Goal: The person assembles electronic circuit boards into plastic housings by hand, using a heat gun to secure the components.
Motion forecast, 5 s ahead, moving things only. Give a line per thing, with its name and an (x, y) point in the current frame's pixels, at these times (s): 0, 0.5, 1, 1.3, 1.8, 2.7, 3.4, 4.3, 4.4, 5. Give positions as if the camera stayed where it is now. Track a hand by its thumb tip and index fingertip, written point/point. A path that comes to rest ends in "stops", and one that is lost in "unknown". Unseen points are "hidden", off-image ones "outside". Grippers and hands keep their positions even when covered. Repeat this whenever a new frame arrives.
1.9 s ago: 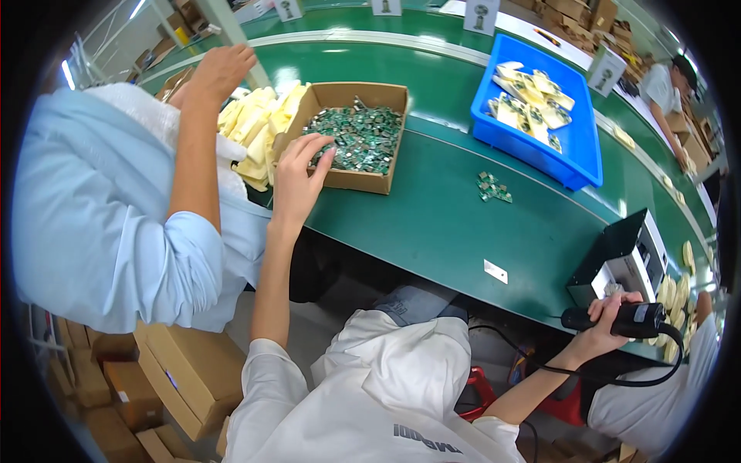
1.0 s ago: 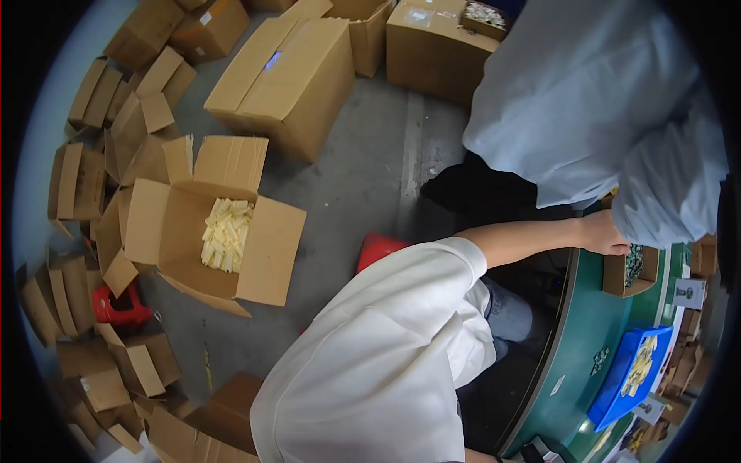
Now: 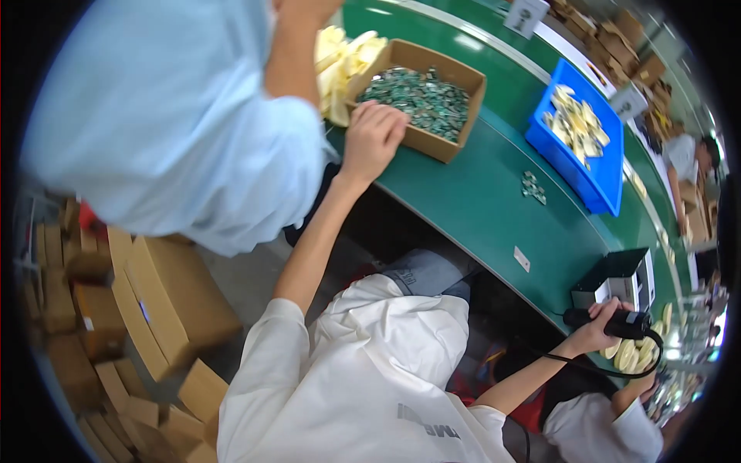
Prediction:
black corded electric screwdriver: (608, 322) (605, 317) (587, 189) (548, 173) (589, 192) (577, 253) (570, 253) (584, 263) (584, 266) (586, 282)
cream plastic housing: hidden hidden (456, 144) (511, 183) (514, 196) (533, 266) (530, 268) (534, 258) (533, 260) (539, 267)
left hand: (402, 120)/(401, 119) (330, 57)/(323, 57) (444, 142)/(445, 134) (503, 186)/(509, 177) (513, 200)/(519, 188) (543, 261)/(553, 253) (545, 248)/(547, 258) (539, 238)/(551, 239) (538, 241)/(550, 239) (539, 252)/(554, 225)
right hand: (614, 299)/(623, 300) (605, 292)/(619, 293) (566, 207)/(580, 196) (544, 194)/(557, 182) (572, 209)/(589, 198) (557, 259)/(581, 238) (554, 264)/(579, 239) (547, 265)/(569, 250) (547, 266)/(569, 252) (548, 275)/(575, 263)

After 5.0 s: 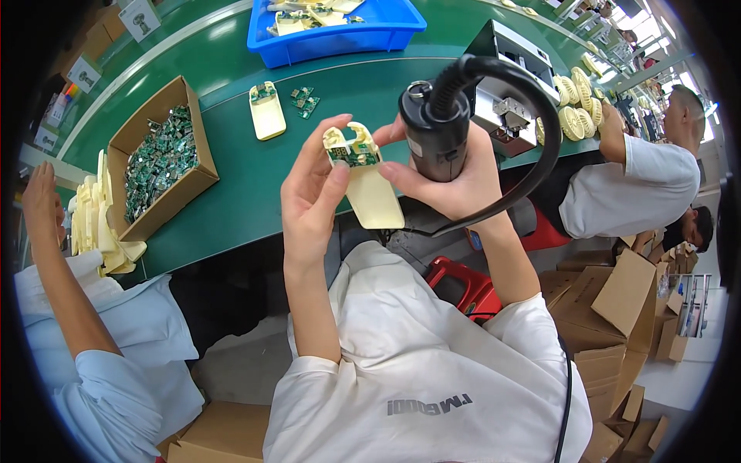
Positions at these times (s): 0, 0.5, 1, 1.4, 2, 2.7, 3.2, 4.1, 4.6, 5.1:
black corded electric screwdriver: (435, 130) (435, 125) (446, 120) (453, 131) (464, 147) (440, 144) (418, 163) (423, 157) (436, 134) (453, 139)
small green circuit board: (353, 155) (362, 154) (363, 156) (359, 163) (354, 173) (359, 159) (363, 159) (362, 165) (356, 163) (366, 166)
left hand: (348, 164)/(341, 117) (344, 156)/(346, 120) (354, 159)/(349, 121) (349, 163)/(353, 123) (339, 173)/(334, 123) (349, 161)/(352, 124) (353, 164)/(367, 132) (370, 169)/(371, 137) (338, 162)/(361, 130) (351, 167)/(362, 126)
right hand: (381, 174)/(397, 128) (385, 169)/(394, 121) (384, 164)/(404, 127) (387, 172)/(411, 134) (386, 178)/(415, 142) (382, 168)/(403, 132) (381, 168)/(397, 130) (383, 172)/(394, 127) (375, 179)/(388, 137) (383, 176)/(402, 138)

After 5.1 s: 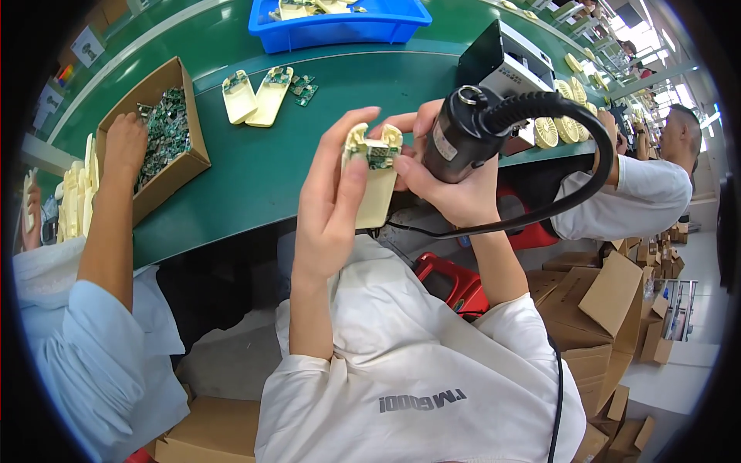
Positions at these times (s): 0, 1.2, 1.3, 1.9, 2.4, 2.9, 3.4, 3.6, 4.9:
black corded electric screwdriver: (462, 133) (598, 118) (602, 114) (593, 98) (574, 86) (435, 50) (397, 55) (389, 56) (522, 122)
cream plastic housing: (372, 176) (348, 177) (347, 179) (350, 180) (353, 178) (354, 177) (355, 180) (356, 180) (349, 116)
small green circuit board: (373, 155) (341, 156) (340, 157) (343, 155) (344, 155) (345, 155) (344, 155) (344, 155) (329, 87)
left hand: (359, 155)/(371, 113) (347, 166)/(341, 137) (344, 164)/(339, 139) (345, 164)/(340, 143) (346, 163)/(342, 143) (351, 164)/(345, 142) (351, 164)/(340, 147) (351, 164)/(339, 147) (342, 107)/(331, 79)
right hand: (389, 166)/(411, 128) (573, 93)/(586, 74) (592, 86)/(603, 71) (584, 65)/(593, 61) (557, 53)/(568, 49) (340, 49)/(370, 22) unknown

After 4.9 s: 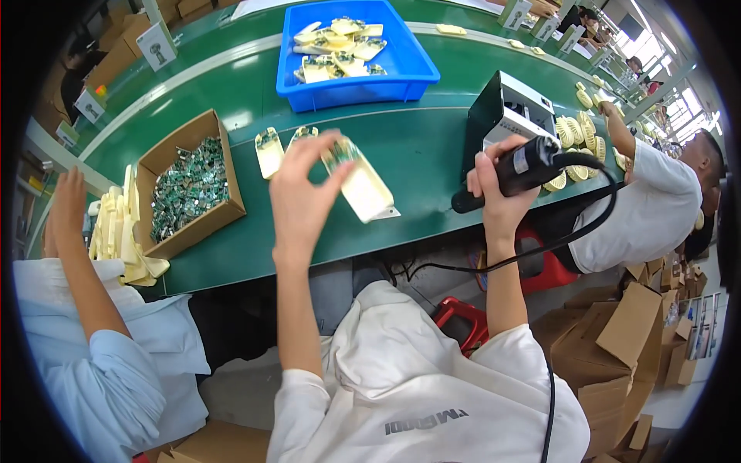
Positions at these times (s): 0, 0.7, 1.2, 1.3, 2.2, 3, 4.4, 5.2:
black corded electric screwdriver: (509, 174) (509, 180) (499, 184) (501, 183) (598, 137) (562, 146) (466, 129) (540, 178)
cream housing with circuit board: (302, 141) (302, 141) (293, 158) (293, 160) (409, 218) (412, 219) (411, 222) (402, 193)
left hand: (352, 172)/(340, 146) (296, 124)/(299, 104) (294, 151)/(302, 131) (292, 150)/(299, 131) (403, 205)/(402, 186) (405, 203)/(405, 184) (408, 206)/(407, 186) (393, 178)/(387, 158)
right hand: (472, 158)/(499, 145) (465, 170)/(488, 161) (455, 172)/(478, 165) (456, 171)/(479, 165) (582, 106)/(594, 104) (543, 114)/(557, 110) (411, 132)/(433, 115) (504, 155)/(529, 147)

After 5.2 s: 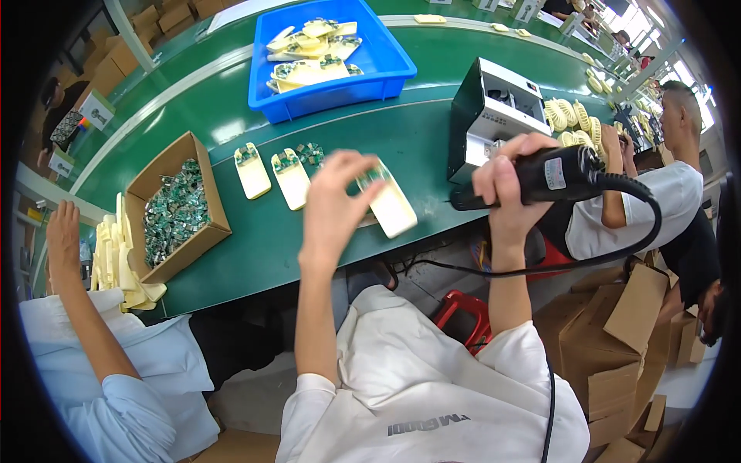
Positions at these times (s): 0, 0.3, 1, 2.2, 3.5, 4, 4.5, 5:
black corded electric screwdriver: (533, 178) (531, 180) (534, 183) (592, 130) (465, 131) (468, 132) (460, 137) (524, 175)
cream housing with circuit board: (388, 199) (324, 49) hidden hidden hidden hidden hidden hidden
cream housing with circuit board: (292, 179) (292, 179) (294, 180) (410, 225) (409, 229) (409, 229) (406, 230) (401, 222)
left hand: (379, 184)/(372, 164) (311, 38)/(298, 33) (281, 169)/(277, 147) (399, 213)/(395, 193) (403, 213)/(398, 194) (402, 213)/(395, 196) (403, 215)/(400, 192) (393, 204)/(390, 183)
right hand: (491, 156)/(520, 145) (497, 158)/(517, 151) (504, 162)/(526, 157) (568, 102)/(581, 99) (402, 139)/(422, 116) (407, 136)/(428, 122) (402, 142)/(424, 131) (473, 164)/(501, 145)

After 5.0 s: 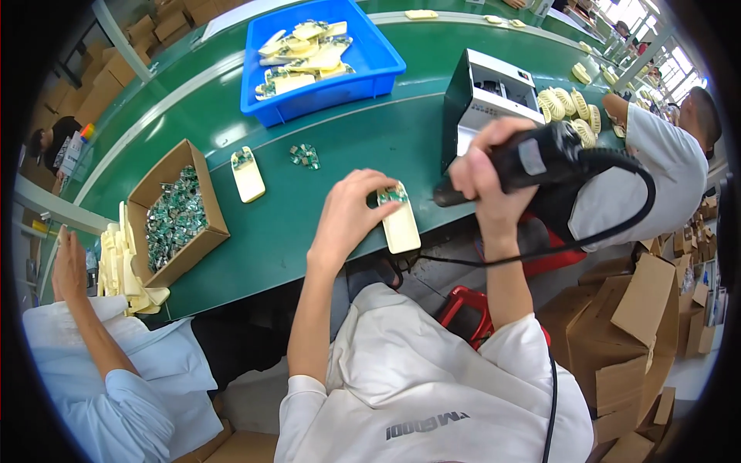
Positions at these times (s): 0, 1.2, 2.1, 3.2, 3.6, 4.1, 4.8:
black corded electric screwdriver: (515, 163) (527, 194) (525, 184) (531, 189) (578, 194) (579, 112) (560, 110)
cream housing with circuit board: hidden (273, 177) (279, 206) (396, 227) (410, 228) stops
left hand: (390, 199)/(387, 178) (336, 217)/(332, 203) (282, 197)/(285, 177) (391, 212)/(387, 191) (406, 215)/(401, 197) (406, 216)/(400, 198) (412, 215)/(403, 198)
right hand: (463, 154)/(491, 134) (498, 178)/(521, 167) (492, 169)/(518, 156) (484, 176)/(513, 165) (537, 168)/(568, 160) (560, 81)/(574, 77) (533, 69)/(547, 73)

